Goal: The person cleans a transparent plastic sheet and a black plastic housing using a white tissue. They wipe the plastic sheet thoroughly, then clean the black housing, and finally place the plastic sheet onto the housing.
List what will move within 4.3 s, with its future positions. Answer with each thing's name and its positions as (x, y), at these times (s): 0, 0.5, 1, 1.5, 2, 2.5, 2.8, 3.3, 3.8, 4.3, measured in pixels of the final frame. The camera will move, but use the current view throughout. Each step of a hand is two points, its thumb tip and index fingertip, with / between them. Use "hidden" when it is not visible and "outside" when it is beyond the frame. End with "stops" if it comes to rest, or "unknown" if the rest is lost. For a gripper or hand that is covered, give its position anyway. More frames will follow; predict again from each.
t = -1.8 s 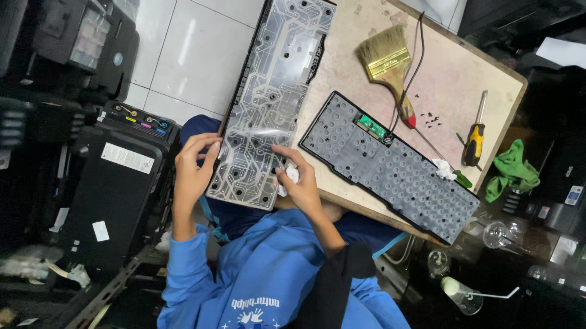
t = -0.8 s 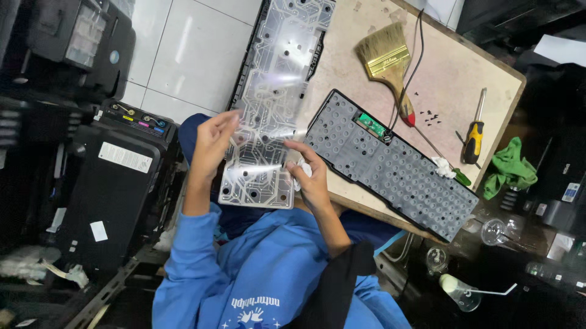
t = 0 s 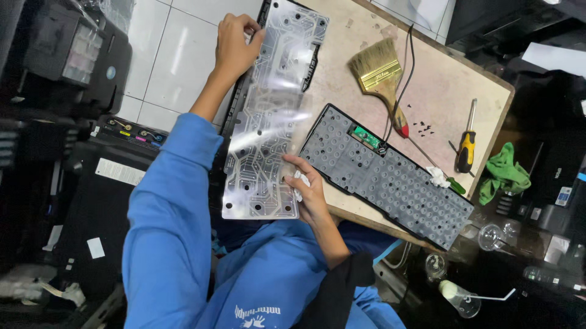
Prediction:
transparent plastic circuit sheet: (275, 111) (274, 111) (276, 110) (276, 123) (272, 125) (269, 125) (271, 123) (275, 126) stops
black plastic keyboard housing: (267, 105) (269, 109) (270, 108) (268, 120) stops
left hand: (263, 33)/(260, 33) (274, 5)/(269, 5) (272, 5)/outside (262, 16)/(259, 12) (262, 11)/(258, 13) (260, 11)/(259, 11) (260, 11)/(259, 12) (253, 15)/(252, 26) (264, 28)/(259, 34) (264, 30)/(260, 35)
right hand: (284, 178)/(285, 159) (282, 178)/(283, 158) (283, 176)/(281, 158) (294, 182)/(289, 167) (287, 174)/(280, 169) (281, 175)/(278, 170) (285, 169)/(302, 148) (296, 165)/(303, 143) stops

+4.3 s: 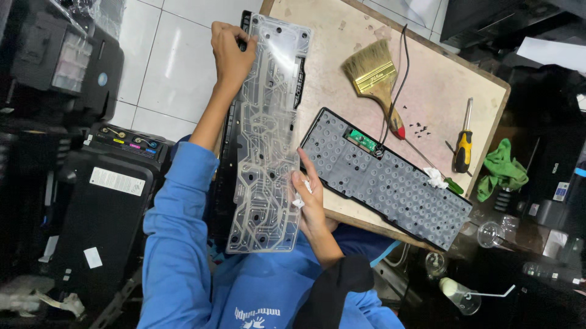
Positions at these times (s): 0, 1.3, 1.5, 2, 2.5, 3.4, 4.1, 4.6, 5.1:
transparent plastic circuit sheet: (269, 135) (263, 130) (261, 130) (269, 137) (285, 145) (260, 134) (257, 134) stops
crumpled white tissue: (302, 193) (295, 188) (292, 190) (302, 188) (302, 191) (301, 196) (295, 200) stops
left hand: (254, 37)/(250, 42) (245, 38)/(243, 34) (227, 52)/(230, 45) (226, 148)/(222, 131) (230, 192)/(220, 166) (220, 198)/(222, 182) (219, 203)/(221, 186) (218, 203)/(215, 189) (198, 204)/(187, 197)
right hand: (292, 175)/(299, 150) (281, 177)/(290, 153) (277, 178)/(285, 159) (289, 176)/(299, 150) (275, 177)/(266, 138) (282, 186)/(287, 195) (278, 191)/(281, 193) (276, 195)/(280, 197) (278, 195)/(284, 202)

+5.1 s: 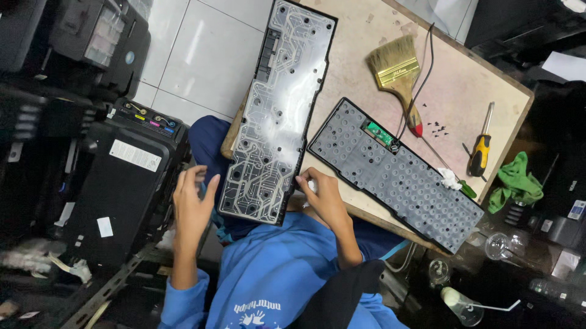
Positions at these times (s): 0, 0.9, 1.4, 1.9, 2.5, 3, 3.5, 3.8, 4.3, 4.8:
transparent plastic circuit sheet: (278, 112) (280, 114) (278, 112) (280, 112) (283, 118) (286, 118) (294, 91) (310, 81) (323, 82) (323, 82)
black plastic keyboard housing: (278, 112) (278, 112) (278, 112) (278, 112) (278, 112) (278, 112) (290, 90) (306, 79) (323, 82) (323, 82)
crumpled white tissue: (311, 186) hidden hidden hidden (332, 141) (337, 140) (366, 176) (378, 190) (415, 192) (392, 120)
left hand: (218, 176)/(207, 170) (303, 109)/(306, 83) (297, 121)/(301, 99) (308, 106)/(307, 75) (318, 106)/(320, 71) (254, 136)/(238, 109) (234, 160)/(226, 148) (252, 140)/(243, 120) (354, 153)/(347, 123) (358, 156)/(345, 123)
right hand: (295, 176)/(300, 184) (328, 104)/(313, 81) (334, 99)/(320, 75) (332, 93)/(321, 77) (322, 129)/(328, 137) (327, 129)/(332, 138) (372, 157)/(361, 167) (393, 186)/(379, 179) (409, 186)/(425, 187) (389, 126)/(398, 108)

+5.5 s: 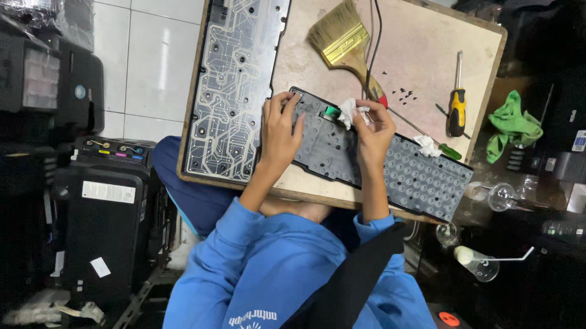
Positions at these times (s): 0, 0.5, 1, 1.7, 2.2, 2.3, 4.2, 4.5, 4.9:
crumpled white tissue: (353, 112) (371, 116) (336, 137) (340, 140) (357, 141) (357, 142) (344, 129) stops
grey rubber keyboard dome sheet: (385, 157) (370, 162) (386, 169) (401, 175) (393, 180) (393, 180) (393, 180) (393, 180) (385, 173)
left hand: (304, 114)/(297, 95) (336, 174)/(345, 162) (328, 186)/(326, 163) (320, 183)/(322, 167) (314, 186)/(318, 174) (313, 186)/(317, 175) (312, 191)/(318, 185) (302, 183)/(308, 178) (296, 161)/(298, 146)
right hand: (353, 111)/(359, 101) (374, 117)/(382, 109) (341, 150)/(332, 144) (344, 148)/(335, 146) (366, 141)/(365, 130) (373, 143)/(373, 131) unknown

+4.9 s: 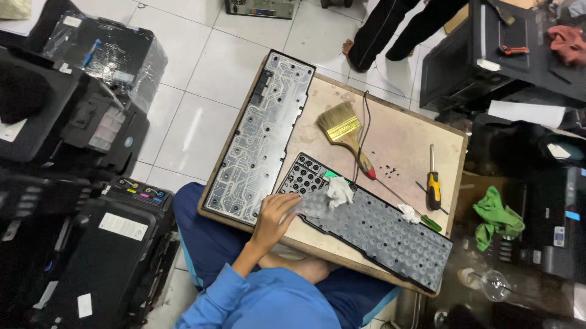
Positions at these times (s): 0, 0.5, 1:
crumpled white tissue: (340, 191) (340, 191) (394, 240)
grey rubber keyboard dome sheet: (369, 225) (376, 226) (386, 232)
left hand: (298, 212)/(302, 199) (317, 233)/(320, 230) (344, 264)/(347, 263)

